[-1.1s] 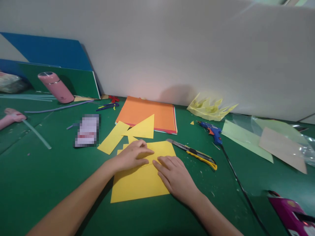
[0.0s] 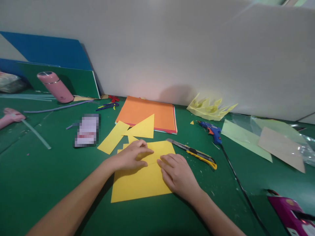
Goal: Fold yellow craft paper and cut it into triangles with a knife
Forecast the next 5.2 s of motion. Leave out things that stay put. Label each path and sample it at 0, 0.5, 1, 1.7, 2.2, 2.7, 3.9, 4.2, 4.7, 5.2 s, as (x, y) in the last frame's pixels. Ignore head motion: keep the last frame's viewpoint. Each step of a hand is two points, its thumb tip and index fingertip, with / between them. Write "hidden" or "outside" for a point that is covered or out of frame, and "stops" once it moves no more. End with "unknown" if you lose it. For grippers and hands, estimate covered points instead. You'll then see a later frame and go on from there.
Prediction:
yellow and black utility knife: (193, 152) (193, 152) (193, 152) (187, 151) (189, 155) (189, 155) (192, 160) (193, 161) (191, 164) (189, 165)
left hand: (147, 163)/(153, 154) (151, 157)/(154, 154) (147, 152)/(153, 154) (148, 163)/(148, 162) (149, 160)/(149, 160) (149, 158)/(151, 161) (148, 158)/(154, 159) stops
right hand: (163, 167)/(156, 162) (145, 172)/(143, 172) (140, 183)/(129, 182) (187, 151)/(181, 145) (179, 156)/(171, 153) (181, 156)/(170, 154) (182, 158)/(171, 157) (184, 159)/(173, 157) (181, 164)/(172, 160) (180, 165)/(169, 162)

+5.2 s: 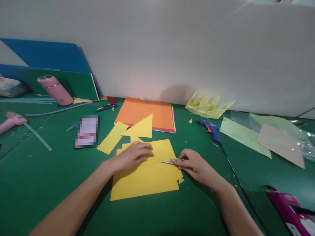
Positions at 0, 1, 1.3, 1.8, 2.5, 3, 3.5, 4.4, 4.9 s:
yellow and black utility knife: (186, 163) (176, 165) (173, 165) (170, 165) (161, 167) (155, 171) (189, 146) (189, 150) (189, 150)
left hand: (147, 157)/(153, 158) (140, 152)/(153, 157) (140, 153)/(153, 158) (142, 152)/(154, 158) (142, 155)/(153, 158) (143, 154)/(153, 158) (146, 166)/(155, 150) (135, 137)/(136, 141) (134, 140)/(135, 135)
right hand: (178, 163)/(168, 161) (168, 166)/(161, 165) (165, 167)/(159, 166) (160, 167)/(155, 165) (152, 170)/(147, 166) (154, 174)/(146, 172) (186, 146)/(180, 139) (168, 152)/(165, 145) (169, 150)/(164, 145)

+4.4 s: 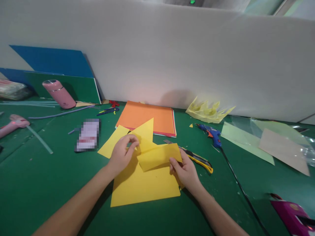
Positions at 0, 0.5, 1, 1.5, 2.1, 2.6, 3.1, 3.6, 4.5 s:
folded yellow paper triangle: (159, 157) (157, 157) (159, 149) (156, 158) (147, 134) (140, 128) (146, 131) (146, 131) (143, 127)
yellow paper strip: hidden (147, 142) (115, 137) (106, 146) stops
yellow craft paper sheet: (146, 180) (146, 180) (146, 180) (146, 180) (146, 180) (146, 173) (148, 174) stops
yellow paper strip: (113, 141) (113, 141) (113, 141) (113, 141) (113, 141) (113, 141) (120, 131) (115, 131) (116, 132)
left hand: (136, 142)/(137, 145) (136, 145)/(136, 139) (111, 140)/(116, 135) (144, 150)/(147, 141) (127, 137)/(130, 138) (130, 141)/(132, 136) (130, 140)/(137, 137) (131, 141)/(131, 131) (150, 163)/(150, 152)
right hand: (169, 157)/(166, 149) (170, 155)/(166, 149) (174, 152)/(172, 148) (171, 160)/(168, 156) (167, 161)/(168, 144) (165, 162)/(164, 146) (167, 161)/(164, 147) (167, 161)/(166, 144) (168, 160)/(161, 147)

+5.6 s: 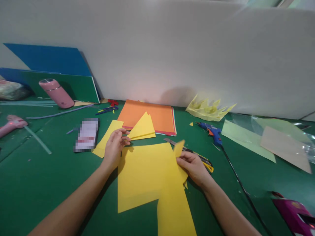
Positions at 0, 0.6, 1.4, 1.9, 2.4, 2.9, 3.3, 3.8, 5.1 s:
yellow craft paper sheet: (173, 193) (157, 155) (150, 153) (150, 152) (152, 153) (158, 142) (155, 150) stops
left hand: (123, 131)/(125, 132) (149, 163)/(150, 152) (135, 156)/(148, 152) (145, 158)/(151, 159) (143, 159)/(149, 162) (147, 149)/(140, 143) (147, 147)/(134, 138) (147, 147)/(142, 146) (146, 146)/(139, 145)
right hand: (176, 160)/(173, 159) (169, 156)/(169, 141) (163, 168)/(151, 160) (162, 171)/(151, 162) (152, 151)/(152, 147) (160, 152)/(160, 144) (155, 158)/(157, 146) (153, 160)/(158, 144) (153, 160)/(158, 143)

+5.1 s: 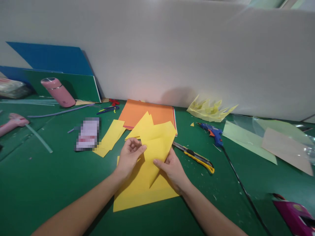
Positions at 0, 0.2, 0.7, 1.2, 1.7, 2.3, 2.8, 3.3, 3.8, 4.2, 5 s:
yellow craft paper sheet: (157, 147) (157, 146) (152, 141) (149, 138) (148, 138) (146, 138) (145, 138) (145, 138) (146, 138) (145, 137) (147, 134)
left hand: (148, 146)/(140, 145) (145, 145)/(145, 142) (149, 152)/(145, 135) (148, 150)/(140, 132) (149, 152)/(140, 131) (149, 152)/(140, 130) (149, 151)/(138, 131) (149, 151)/(138, 130) (149, 149)/(137, 130) (147, 148)/(135, 128) (148, 149)/(135, 128)
right hand: (154, 160)/(159, 143) (154, 157)/(160, 144) (153, 159)/(161, 145) (150, 162)/(158, 146) (152, 161)/(158, 146) (150, 163)/(156, 149) (151, 165)/(160, 155) (150, 167)/(158, 156) (157, 164)/(147, 160) (156, 158)/(157, 160) (149, 163)/(154, 173)

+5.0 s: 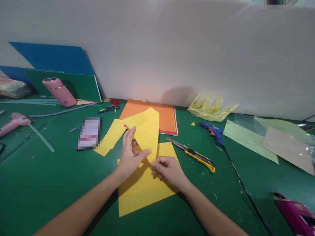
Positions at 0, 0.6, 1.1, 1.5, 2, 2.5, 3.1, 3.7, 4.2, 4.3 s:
yellow craft paper sheet: (147, 134) (147, 134) (149, 133) (160, 147) (163, 146) (160, 145) (154, 149) stops
left hand: (149, 149)/(136, 127) (149, 149)/(136, 127) (150, 150)/(137, 126) (156, 164)/(152, 135) (155, 166)/(152, 141) (152, 162)/(153, 139) (146, 163)/(148, 146) (143, 160)/(139, 154) (143, 158)/(142, 157) (143, 158)/(142, 158)
right hand: (149, 162)/(155, 172) (148, 165)/(155, 172) (149, 167)/(157, 171) (161, 152)/(155, 153) (161, 152)/(158, 145) (162, 150)/(159, 146) (151, 164)/(146, 165) (151, 164)/(144, 164) stops

